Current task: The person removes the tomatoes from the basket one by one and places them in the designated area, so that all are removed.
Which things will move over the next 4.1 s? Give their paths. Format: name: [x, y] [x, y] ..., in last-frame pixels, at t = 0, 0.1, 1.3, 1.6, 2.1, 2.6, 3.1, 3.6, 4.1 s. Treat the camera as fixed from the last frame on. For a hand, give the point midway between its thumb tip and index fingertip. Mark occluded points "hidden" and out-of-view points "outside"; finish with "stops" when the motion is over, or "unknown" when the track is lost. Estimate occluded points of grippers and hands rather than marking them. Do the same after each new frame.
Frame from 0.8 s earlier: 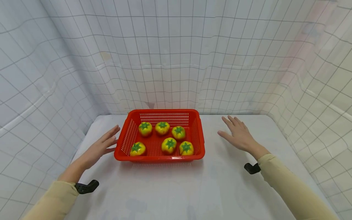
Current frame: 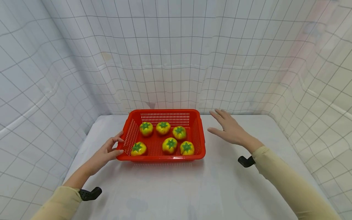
right hand: [204, 121] [201, 121] [177, 125] [175, 125] [174, 126] [174, 127] [174, 130] [172, 134] [170, 136]

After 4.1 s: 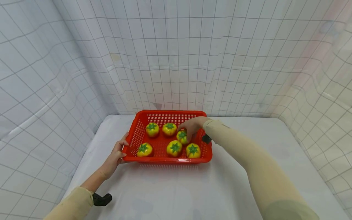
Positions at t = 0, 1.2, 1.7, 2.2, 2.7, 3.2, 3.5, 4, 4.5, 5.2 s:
yellow tomato with green top: [183, 136] [188, 129] [198, 123] [214, 118] [227, 122] [233, 129] [234, 132] [231, 138] [228, 140] [229, 141]
right hand: [176, 137] [182, 128] [193, 123] [207, 118] [221, 121] [228, 128] [229, 131] [226, 137] [223, 140] [223, 140]

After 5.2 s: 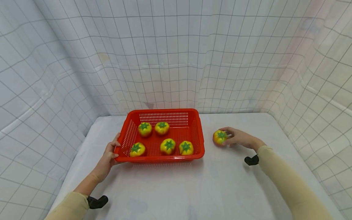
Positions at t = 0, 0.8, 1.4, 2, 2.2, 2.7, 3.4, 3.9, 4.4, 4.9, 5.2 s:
right hand: [215, 137] [215, 137] [217, 136] [223, 132] [225, 129] [219, 122] [201, 121] [190, 122] [185, 124] [180, 121] [176, 120]

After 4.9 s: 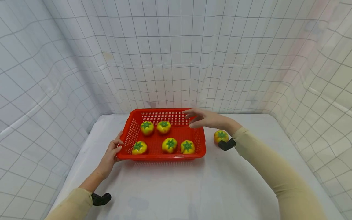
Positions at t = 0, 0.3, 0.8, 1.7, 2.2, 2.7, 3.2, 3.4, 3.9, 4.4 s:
right hand: [182, 121] [178, 119] [177, 120] [162, 113] [158, 118] [159, 123] [158, 125] [157, 127] [157, 130] [157, 130]

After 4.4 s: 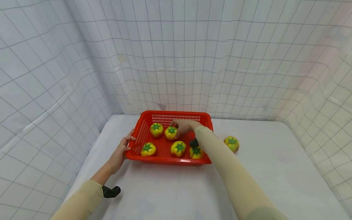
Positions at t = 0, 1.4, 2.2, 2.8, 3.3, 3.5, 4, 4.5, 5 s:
yellow tomato with green top: [171, 133] [172, 127] [180, 117] [188, 117] [194, 118] [197, 118] [206, 119] [218, 121] [228, 123]
right hand: [166, 132] [167, 128] [175, 118] [182, 117] [189, 117] [192, 118] [202, 119] [213, 121] [223, 122]

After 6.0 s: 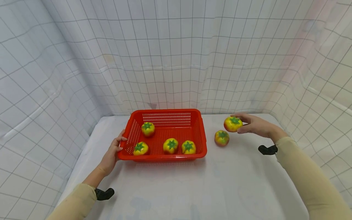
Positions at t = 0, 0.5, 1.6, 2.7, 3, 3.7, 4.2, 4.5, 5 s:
yellow tomato with green top: [233, 124] [240, 128] [243, 139] stops
right hand: [229, 124] [235, 129] [239, 138] [239, 140] [239, 139] [241, 140] [248, 138] [252, 133] [239, 124]

